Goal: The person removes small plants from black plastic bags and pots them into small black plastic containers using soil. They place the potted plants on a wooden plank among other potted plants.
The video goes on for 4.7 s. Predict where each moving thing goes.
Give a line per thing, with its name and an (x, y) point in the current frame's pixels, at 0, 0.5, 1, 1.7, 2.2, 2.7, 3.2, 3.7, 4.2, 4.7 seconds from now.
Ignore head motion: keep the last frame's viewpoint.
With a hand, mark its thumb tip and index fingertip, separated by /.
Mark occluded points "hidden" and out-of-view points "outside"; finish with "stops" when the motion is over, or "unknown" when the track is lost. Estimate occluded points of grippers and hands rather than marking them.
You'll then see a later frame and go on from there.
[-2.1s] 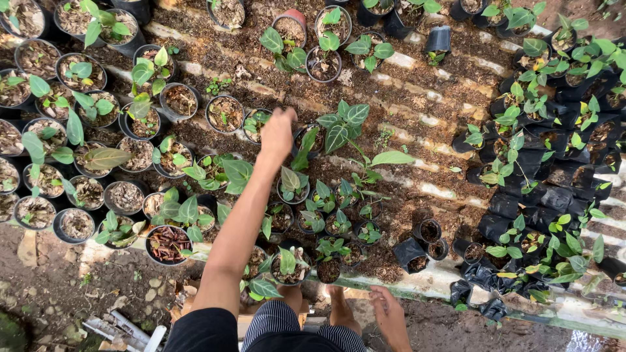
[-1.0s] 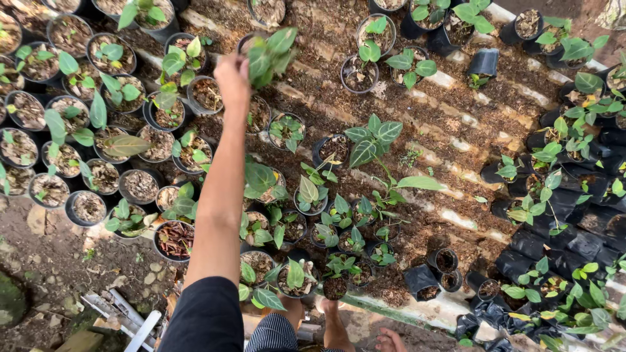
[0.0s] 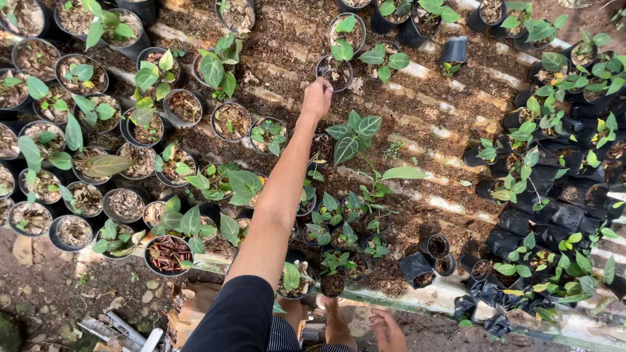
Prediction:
red pot with single-leaf plant: (335, 72) (259, 76) (254, 83) stops
dark pot with small plant and pale mulch: (346, 33) (346, 33) (346, 33) (306, 92) (314, 92) (300, 97) stops
small pot with three-leaved plant: (384, 60) (384, 60) (384, 60) (384, 60) (384, 60) (375, 66) (338, 103) (336, 114) stops
left hand: (339, 81)/(336, 77) (263, 73)/(260, 76) (328, 74)/(340, 49) (290, 88)/(295, 89) (312, 83)/(314, 84) (366, 68)/(372, 59) (324, 97)/(323, 103) (309, 117)/(311, 108) (299, 233)/(304, 223) (319, 285)/(324, 273)
right hand: (375, 318)/(370, 303) (368, 313)/(363, 301) (368, 322)/(365, 310) (365, 315)/(360, 301) (361, 317)/(358, 305) (355, 339)/(353, 326) (351, 326)/(350, 312) (353, 325)/(352, 311) (409, 266)/(403, 260) (490, 245)/(491, 244)

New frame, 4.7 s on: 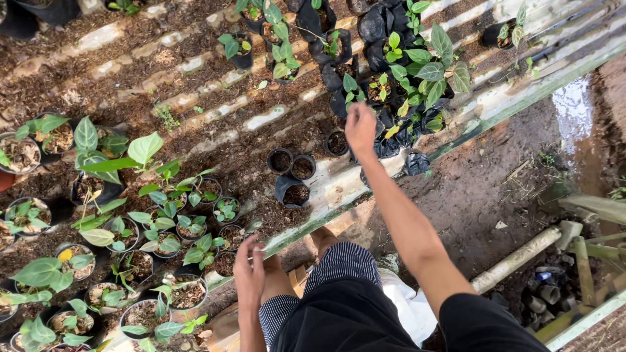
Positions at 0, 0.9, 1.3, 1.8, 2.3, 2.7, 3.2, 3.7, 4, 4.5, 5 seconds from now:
small black plastic seedling bag: (367, 178) (367, 178) (367, 178) (370, 174) (341, 172) (336, 173) (334, 174) (326, 186) (320, 189) (319, 190) (315, 199)
two-leaf seedling: (380, 183) (380, 183) (367, 182) (352, 180) (337, 179) (328, 184) (327, 182) (316, 178) (323, 182) (324, 192) (329, 189)
left hand: (256, 249)/(256, 236) (267, 248)/(268, 235) (268, 244)/(269, 233) (265, 247)/(267, 235) (268, 246)/(271, 234) (282, 236)/(285, 225) (306, 231)/(310, 221) (301, 198)/(296, 191) (314, 191)/(308, 183) (313, 202)/(310, 196) (306, 202)/(296, 189)
right hand: (348, 98)/(347, 96) (359, 81)/(353, 58) (368, 152)/(384, 148) (364, 172)/(368, 169) (341, 162)/(341, 163) (344, 168)/(342, 170) (336, 179)/(336, 170) (333, 186)/(332, 183) (327, 193)/(326, 190) stops

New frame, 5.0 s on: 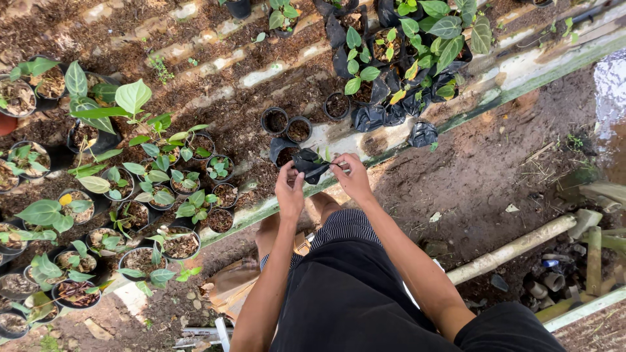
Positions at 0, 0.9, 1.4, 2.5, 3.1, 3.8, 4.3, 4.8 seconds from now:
small black plastic seedling bag: (310, 165) (302, 155) (304, 155) (243, 107) (233, 111) stops
two-leaf seedling: (325, 155) (327, 150) (323, 143) (347, 118) (301, 156) (273, 187) (263, 183) (229, 185)
left hand: (303, 169)/(295, 155) (299, 162)/(292, 148) (303, 163)/(299, 146) (238, 105)/(227, 91) (300, 170)/(295, 154) (285, 188)/(272, 173) (264, 186)/(263, 176) (234, 187)/(236, 182)
right hand: (324, 162)/(327, 158) (317, 166)/(320, 162) (307, 162)/(314, 156) (334, 133)/(334, 137) (300, 168)/(300, 160) (287, 195)/(285, 188) (298, 172)/(293, 165) (303, 138)/(295, 127)

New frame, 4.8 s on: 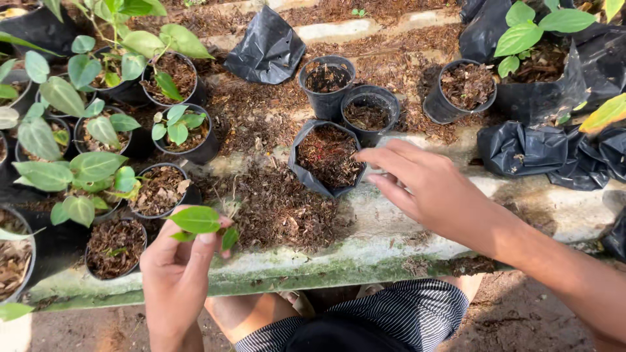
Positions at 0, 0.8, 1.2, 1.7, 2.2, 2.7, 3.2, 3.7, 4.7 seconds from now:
two-leaf seedling: (203, 223) (225, 202) (237, 194) (230, 195) (226, 187) (159, 207) (229, 201) (243, 193) (227, 183)
small black plastic pot with soil: (463, 90) (463, 90) (463, 90) (456, 94) (457, 88) (351, 150) (284, 212) (279, 222) (279, 222)
left hand: (211, 230)/(220, 224) (248, 208)/(246, 199) (256, 201)/(255, 190) (248, 204)/(246, 189) (246, 197)/(240, 180) (194, 213)/(178, 194) (246, 218)/(243, 195) (253, 213)/(254, 186) (245, 202)/(235, 170)
right hand: (371, 183)/(362, 159) (380, 157)/(370, 144) (394, 133)/(392, 107) (467, 66)/(460, 46) (459, 103)/(469, 88) (386, 177)/(381, 171) (329, 236)/(309, 223) (324, 221)/(314, 199) (308, 245)/(283, 207)

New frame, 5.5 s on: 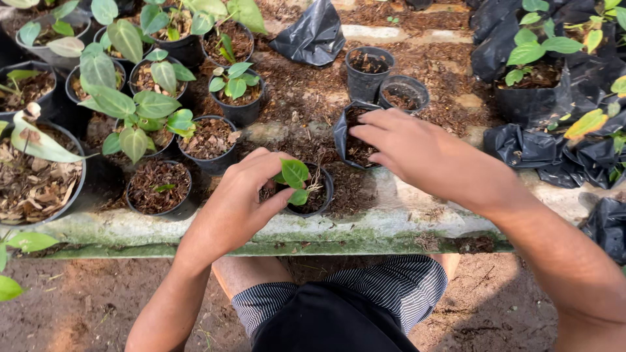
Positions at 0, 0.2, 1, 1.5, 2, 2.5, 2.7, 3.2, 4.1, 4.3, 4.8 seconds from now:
two-leaf seedling: (295, 178) (294, 177) (279, 165) (193, 129) (203, 136) (289, 164) (295, 172) (300, 178) (301, 183) (301, 184) (295, 168)
open black plastic bag of soil: (358, 137) (356, 137) (359, 140) (369, 130) (369, 130) (369, 130) (369, 130) (369, 130) (362, 141) (366, 140) (370, 133)
left hand: (294, 194)/(302, 167) (291, 193)/(311, 154) (281, 179)/(298, 156) (221, 142)/(216, 114) (230, 150)/(226, 121) (294, 182)/(302, 157) (298, 185)/(300, 164) (293, 191)/(298, 172) (302, 200)/(303, 176) (306, 206)/(303, 182) (303, 179)/(300, 164)
right hand: (375, 164)/(358, 128) (366, 164)/(350, 133) (371, 153)/(358, 131) (310, 198)/(301, 196) (309, 180)/(300, 173) (335, 164)/(321, 151) (333, 185)/(312, 178) (341, 193)/(308, 191) (381, 147)/(363, 132) (376, 142)/(362, 113) (338, 193)/(315, 163)

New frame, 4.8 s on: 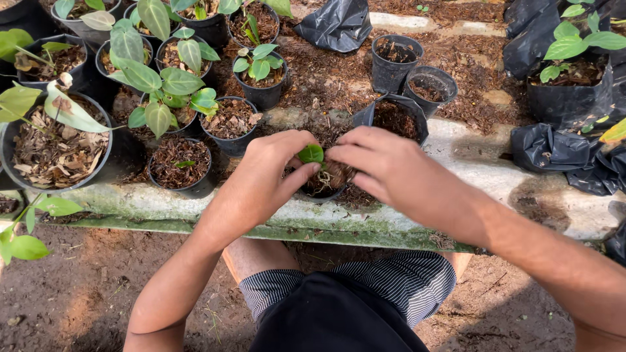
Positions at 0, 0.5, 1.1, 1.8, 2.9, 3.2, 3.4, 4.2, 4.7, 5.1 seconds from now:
two-leaf seedling: (311, 156) (312, 160) (328, 156) (338, 175) (324, 159) (323, 150) (320, 150) (320, 150) (320, 150) (250, 160)
small black plastic pot with soil: (322, 178) (322, 178) (322, 178) (322, 178) (322, 178) (322, 178) (322, 178) (322, 178) (316, 176) (253, 182)
open black plastic bag of soil: (393, 119) (393, 119) (376, 133) (378, 133) (393, 120) (393, 120) (393, 120) (384, 135) (384, 132) (378, 134)
left hand: (318, 169)/(317, 153) (316, 169)/(317, 154) (317, 178)/(320, 163) (323, 186)/(335, 164) (322, 173)/(317, 156) (321, 167)/(323, 130) (322, 166)/(322, 111) (296, 175)/(296, 150) (300, 202)/(298, 188) (234, 218)/(229, 202)
right hand: (353, 185)/(332, 153) (348, 209)/(328, 191) (384, 167)/(364, 133) (390, 156)/(368, 144) (347, 156)/(306, 117) (368, 163)/(340, 125) (367, 188)/(338, 171) (403, 146)/(390, 122) (396, 158)/(382, 138) (385, 165)/(369, 139)

